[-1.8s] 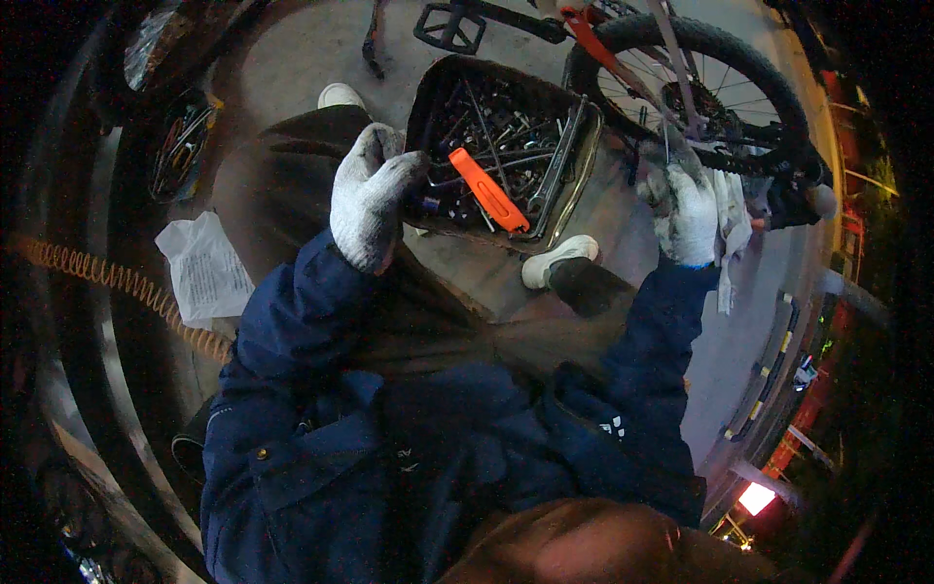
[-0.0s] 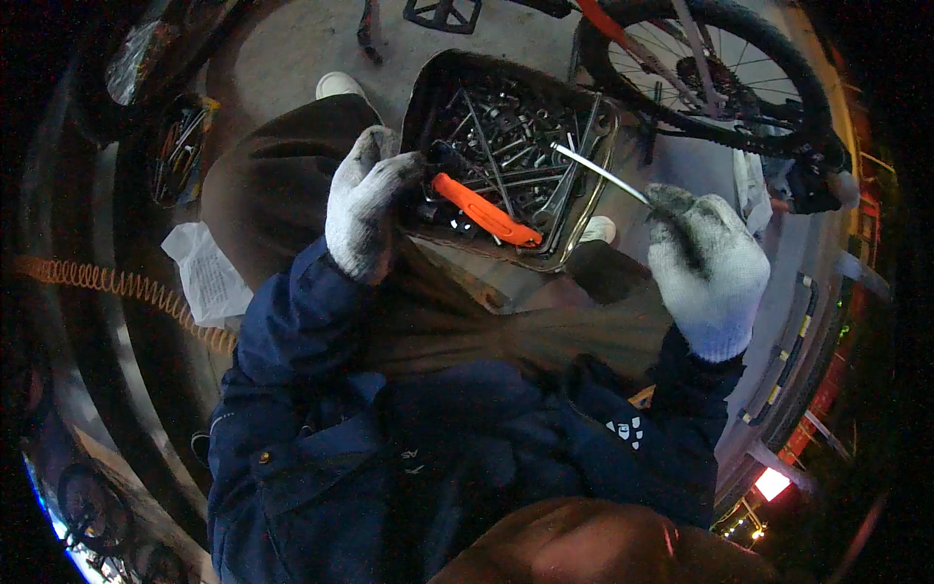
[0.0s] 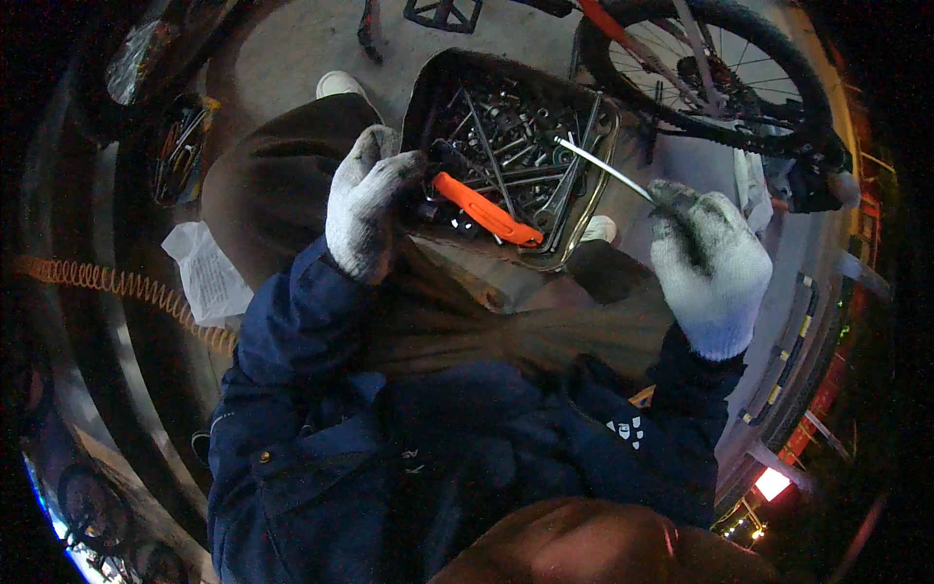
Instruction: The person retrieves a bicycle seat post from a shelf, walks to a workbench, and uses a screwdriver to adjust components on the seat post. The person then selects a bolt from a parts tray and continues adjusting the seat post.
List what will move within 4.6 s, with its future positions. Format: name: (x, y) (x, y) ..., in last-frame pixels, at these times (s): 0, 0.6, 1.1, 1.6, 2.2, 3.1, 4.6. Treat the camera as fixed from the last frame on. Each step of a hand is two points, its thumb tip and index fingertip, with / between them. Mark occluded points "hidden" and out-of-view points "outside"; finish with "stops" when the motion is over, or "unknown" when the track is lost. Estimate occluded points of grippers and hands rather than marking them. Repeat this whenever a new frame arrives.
thin metal screwdriver: (607, 169) (606, 135) (519, 130) (547, 165) (563, 145) (567, 167) (478, 159)
right hand: (673, 227)/(666, 193) (672, 193)/(668, 161) (580, 168)/(563, 135) (623, 218)/(610, 178) (621, 201)/(622, 162) (638, 211)/(629, 179) (545, 147)/(547, 113)

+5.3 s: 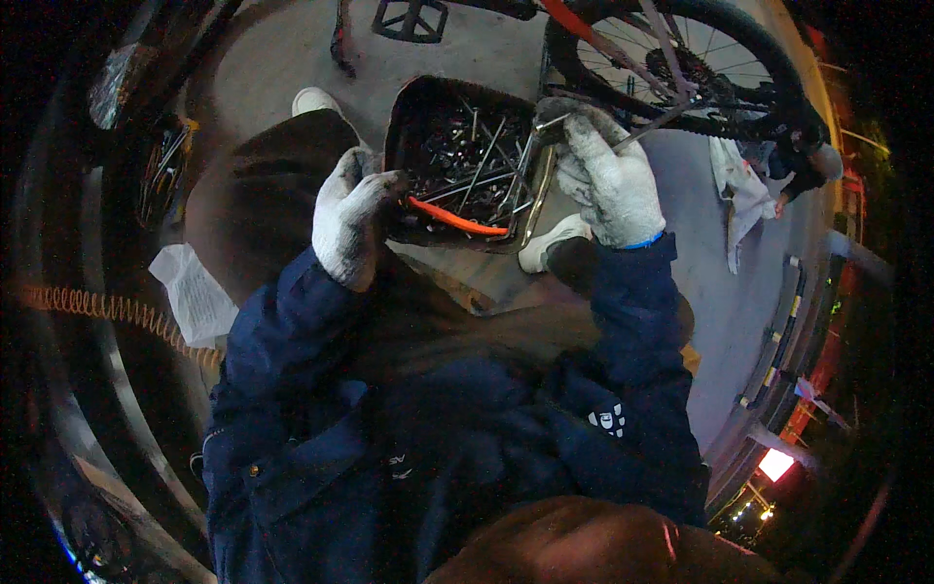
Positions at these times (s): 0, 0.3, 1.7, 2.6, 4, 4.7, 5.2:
metal parts tray of bolts and tools: (467, 164) (465, 162) (157, 18) (108, 60) (134, 73) (193, 83) (273, 155)
thin metal screwdriver: (649, 126) (662, 127) (569, 192) (544, 135) (527, 161) (575, 137) (643, 191)
left hand: (396, 176)/(386, 170) (395, 174)/(386, 169) (340, 143)/(336, 148) (322, 182)/(316, 188) (348, 174)/(338, 175) (166, 136)/(181, 122) (256, 175)/(265, 160)
right hand: (575, 117)/(553, 109) (584, 126)/(556, 117) (545, 200)/(541, 201) (530, 153)/(527, 156) (523, 161)/(517, 166) (584, 161)/(588, 144) (652, 222)/(648, 214)

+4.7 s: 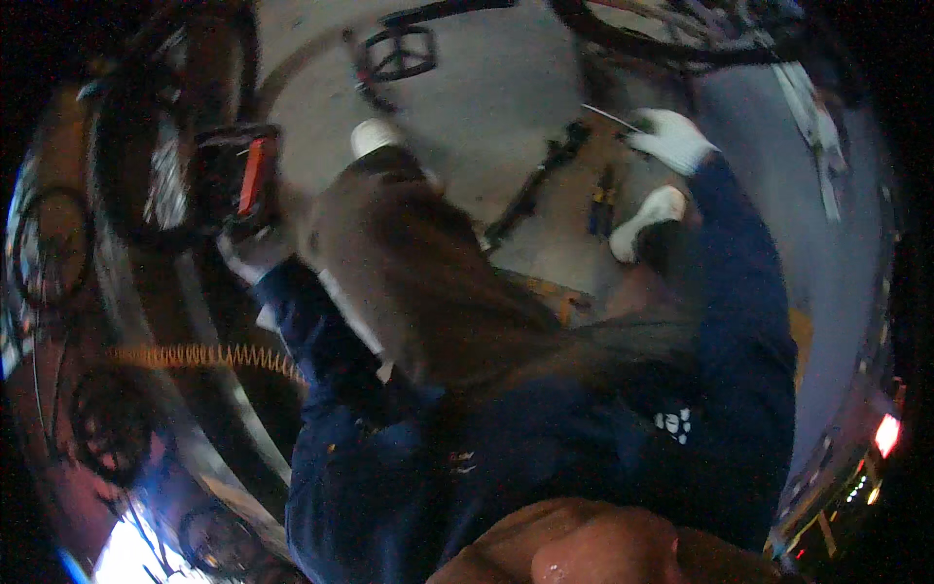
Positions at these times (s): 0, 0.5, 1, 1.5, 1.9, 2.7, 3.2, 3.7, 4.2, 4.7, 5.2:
metal parts tray of bolts and tools: (236, 175) (343, 202) (319, 205) hidden hidden hidden hidden hidden hidden hidden hidden
thin metal screwdriver: (613, 118) (704, 166) (696, 151) (692, 122) (688, 104) (649, 112) (649, 112) (649, 112) (649, 112) (649, 112) hidden
silver bolt: hidden hidden hidden hidden hidden hidden hidden (573, 120) (552, 77) (561, 78) (590, 80)
black seat post with clamp: (537, 178) (537, 178) (537, 178) (537, 178) (537, 178) (532, 171) (533, 177) (574, 163) (583, 121) (584, 119) (601, 145)
small black clamp block: (623, 133) (623, 133) (623, 133) (623, 133) (623, 133) (621, 121) (658, 97) (685, 111) hidden hidden hidden
left hand: (230, 224)/(241, 208) (333, 223)/(338, 207) (316, 227)/(317, 225) (219, 228)/(200, 207) (537, 44)/(534, 41) (579, 139)/(568, 125) (566, 144)/(556, 126) (586, 132)/(584, 113) (570, 88)/(566, 63) (573, 86)/(567, 65) (579, 77)/(582, 67)
right hand: (633, 141)/(636, 117) (722, 196)/(718, 185) (714, 180)/(715, 167) (757, 158)/(755, 142) (714, 124)/(715, 107) (611, 128)/(619, 122) (654, 117)/(637, 109) (673, 123)/(655, 119) (776, 293)/(774, 298) (646, 156)/(647, 148) (599, 107)/(586, 102)

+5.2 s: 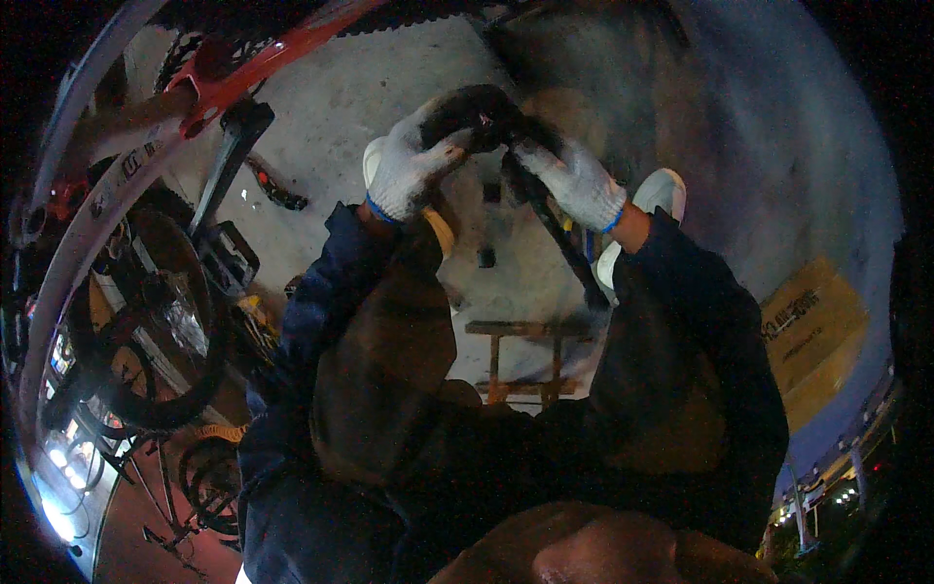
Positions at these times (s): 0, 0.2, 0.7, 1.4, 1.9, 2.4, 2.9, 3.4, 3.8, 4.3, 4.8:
black seat post with clamp: (540, 204) (545, 213) (544, 215) (545, 203) (508, 155) (514, 149) (543, 191) (521, 166) (555, 194) stops
left hand: (463, 136)/(470, 100) (475, 131)/(475, 91) (480, 133)/(483, 93) (483, 147)/(477, 122) (486, 154)/(471, 130) (487, 150)/(482, 128) (488, 161)/(487, 128) (471, 162)/(494, 123) (477, 161)/(494, 133) (480, 155)/(493, 123) (478, 153)/(496, 121)
right hand: (519, 153)/(506, 138) (517, 149)/(499, 154) (527, 144)/(488, 168) (508, 161)/(497, 149) (510, 159)/(509, 140) (511, 153)/(516, 135) (508, 163)/(501, 134) (513, 174)/(515, 146) (525, 175)/(517, 141) (525, 173)/(515, 140) (520, 178)/(509, 140)

